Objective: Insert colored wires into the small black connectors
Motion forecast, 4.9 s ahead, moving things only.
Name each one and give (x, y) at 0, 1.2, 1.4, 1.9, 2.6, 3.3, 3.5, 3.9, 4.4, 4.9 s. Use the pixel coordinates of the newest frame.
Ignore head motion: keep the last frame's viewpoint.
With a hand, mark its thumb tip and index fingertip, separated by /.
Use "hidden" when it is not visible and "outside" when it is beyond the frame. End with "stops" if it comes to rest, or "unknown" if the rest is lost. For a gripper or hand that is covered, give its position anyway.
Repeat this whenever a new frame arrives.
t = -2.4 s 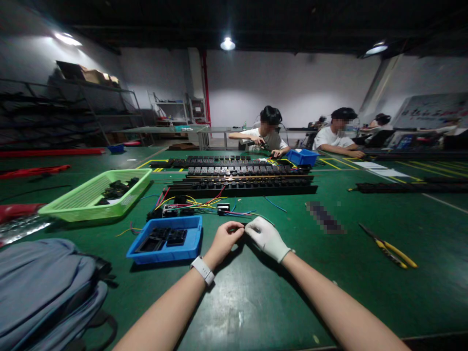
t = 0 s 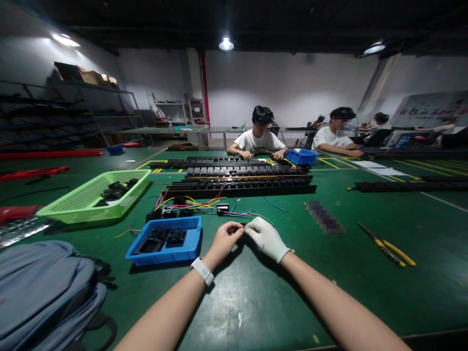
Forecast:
short teal wire: (275, 204) (275, 204) (275, 204) (268, 199) (267, 196) (246, 222) (247, 226) (247, 230) stops
left hand: (245, 230)/(244, 229) (245, 229)/(245, 228) (245, 228)/(244, 227) (242, 227)/(242, 225) (236, 221)/(238, 220) (238, 224)/(238, 219) (239, 226)/(239, 220) stops
right hand: (246, 229)/(245, 233) (247, 230)/(246, 233) (252, 219)/(250, 217) (269, 202)/(268, 199) (269, 195)/(266, 194) (250, 226)/(243, 220) (249, 224)/(247, 222) (249, 227)/(248, 227) stops

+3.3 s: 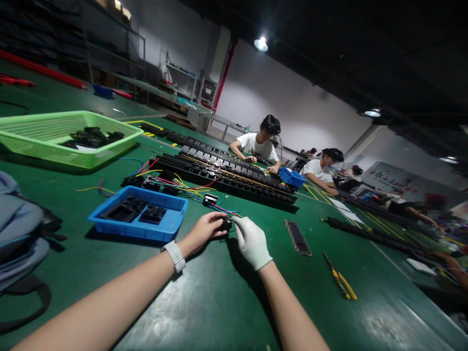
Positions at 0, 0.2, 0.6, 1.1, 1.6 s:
short teal wire: (233, 221) (233, 225) (232, 229) stops

